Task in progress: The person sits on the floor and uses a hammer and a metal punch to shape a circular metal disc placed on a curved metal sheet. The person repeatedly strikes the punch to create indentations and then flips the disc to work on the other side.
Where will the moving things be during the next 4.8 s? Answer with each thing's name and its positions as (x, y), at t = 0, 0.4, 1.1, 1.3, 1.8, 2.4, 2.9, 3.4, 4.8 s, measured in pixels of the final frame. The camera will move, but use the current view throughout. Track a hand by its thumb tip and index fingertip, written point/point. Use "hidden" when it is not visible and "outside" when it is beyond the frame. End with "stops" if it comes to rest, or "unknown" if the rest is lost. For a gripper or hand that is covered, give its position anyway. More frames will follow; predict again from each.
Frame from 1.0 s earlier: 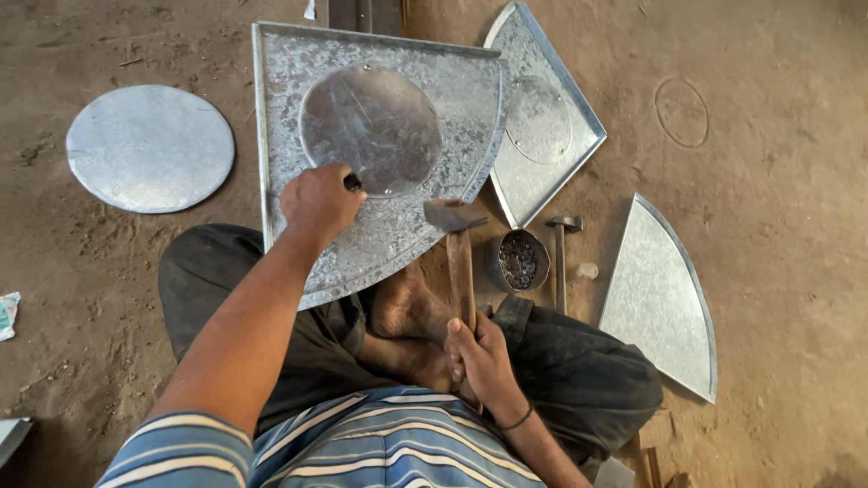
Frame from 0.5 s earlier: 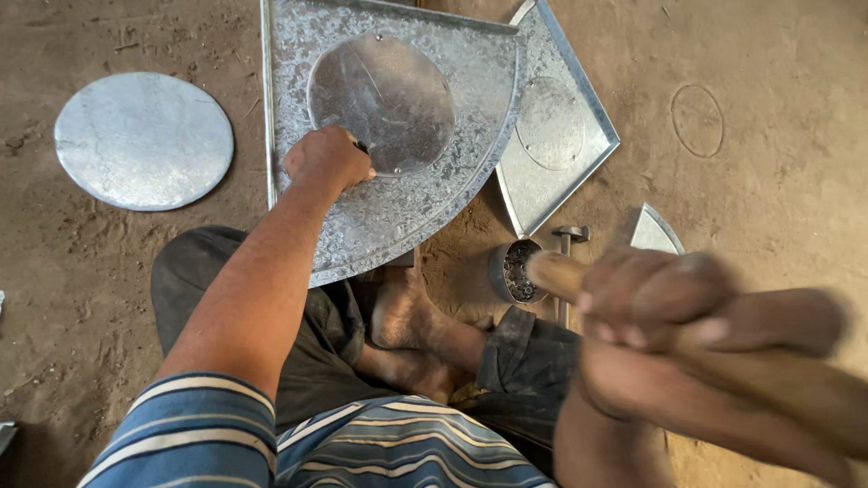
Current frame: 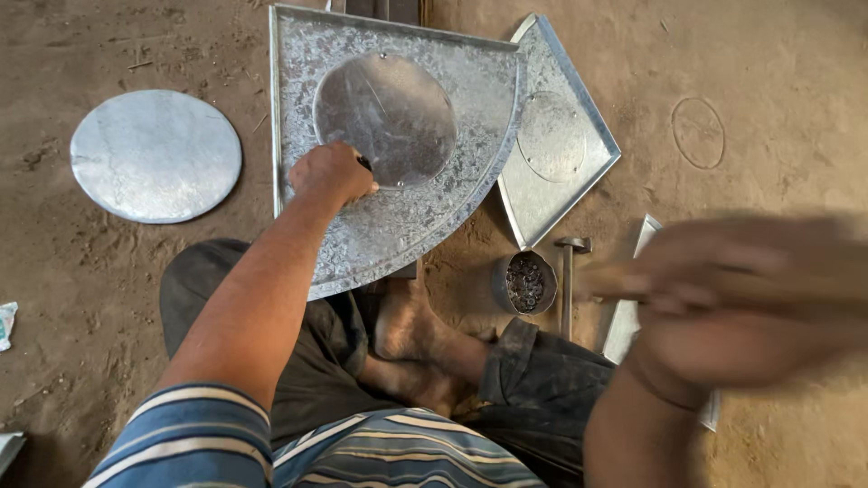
large wooden-handled hammer: (773, 291) (494, 202) (514, 256) (748, 241) (523, 186) (561, 239) (460, 215) (479, 205) (475, 206)
left hand: (376, 189)/(355, 168) (370, 186)/(352, 172) (362, 179)/(347, 169) (349, 173)/(343, 171) (360, 175)/(345, 155) (362, 181)/(349, 162) stops
right hand: (766, 276)/(680, 272) (503, 258)/(480, 282) (491, 291)/(488, 311) (632, 306)/(572, 298) (512, 245)/(491, 261) (500, 262)/(474, 264) (471, 245)/(472, 266) (480, 239)/(469, 264) (466, 248)/(460, 272)

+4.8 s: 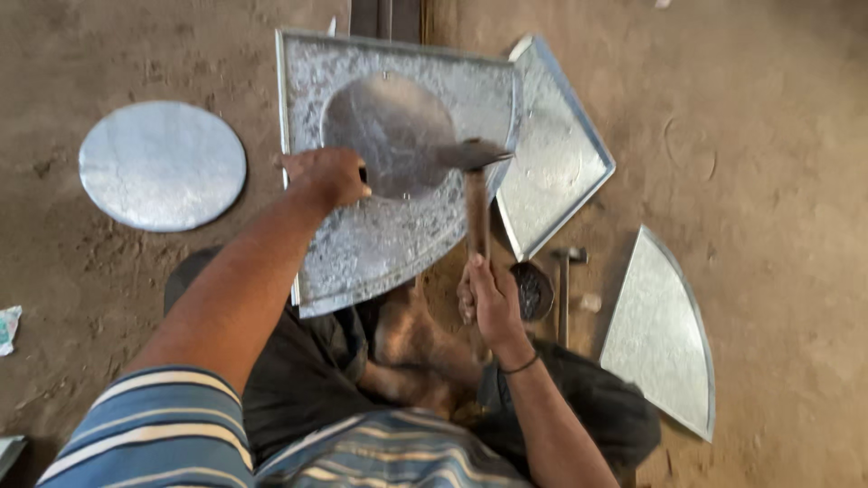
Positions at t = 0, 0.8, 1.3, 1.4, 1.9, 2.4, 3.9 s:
large wooden-handled hammer: (476, 220) (790, 383) (590, 227) (786, 313) (603, 232) (481, 256) (490, 247)
small metal punch: (362, 175) (408, 188) (405, 178) (407, 180) (405, 181) (368, 152) (399, 178)
left hand: (366, 195)/(357, 171) (425, 200)/(425, 184) (425, 188)/(426, 176) (426, 191)/(426, 176) (423, 192)/(424, 176) (391, 137)/(390, 144) (429, 183)/(423, 181)
right hand: (468, 260)/(461, 283) (691, 400)/(612, 370) (571, 309)/(534, 323) (655, 356)/(586, 346) (535, 296)/(509, 303) (468, 280)/(455, 292) (486, 263)/(479, 286)

